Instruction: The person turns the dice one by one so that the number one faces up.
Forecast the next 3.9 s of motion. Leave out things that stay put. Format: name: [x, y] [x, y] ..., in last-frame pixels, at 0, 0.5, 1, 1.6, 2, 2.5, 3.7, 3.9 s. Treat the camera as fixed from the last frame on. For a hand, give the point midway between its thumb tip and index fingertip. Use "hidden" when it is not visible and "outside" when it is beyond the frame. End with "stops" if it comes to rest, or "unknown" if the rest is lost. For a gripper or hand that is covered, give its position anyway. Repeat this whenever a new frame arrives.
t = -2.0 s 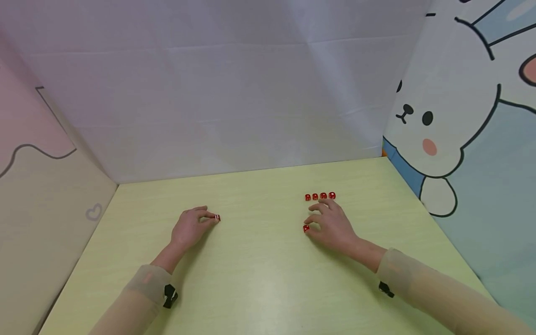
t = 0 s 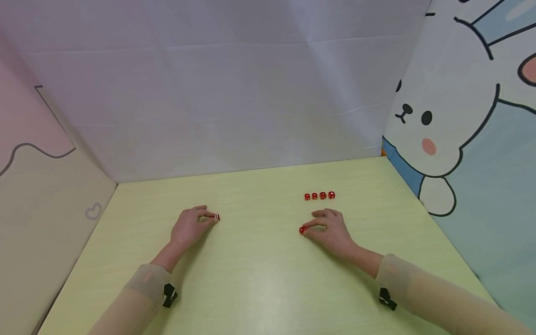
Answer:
small red die: [302, 230] [306, 230] [306, 230] [306, 230] [306, 230] [314, 225] [344, 195] hidden
right hand: [303, 232] [307, 233] [308, 232] [307, 233] [306, 233] [313, 227] [344, 195] unknown

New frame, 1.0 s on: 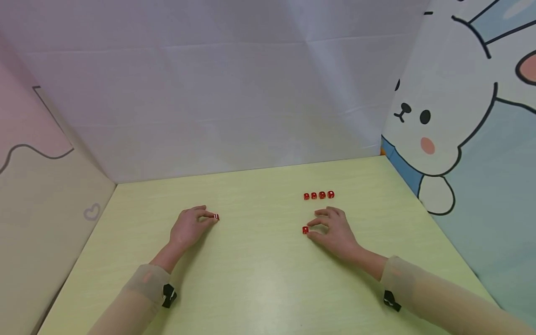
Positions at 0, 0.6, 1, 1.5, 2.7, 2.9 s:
small red die: [305, 230] [305, 229] [305, 230] [313, 224] [343, 194] hidden
right hand: [307, 231] [306, 232] [305, 232] [312, 227] [343, 194] unknown

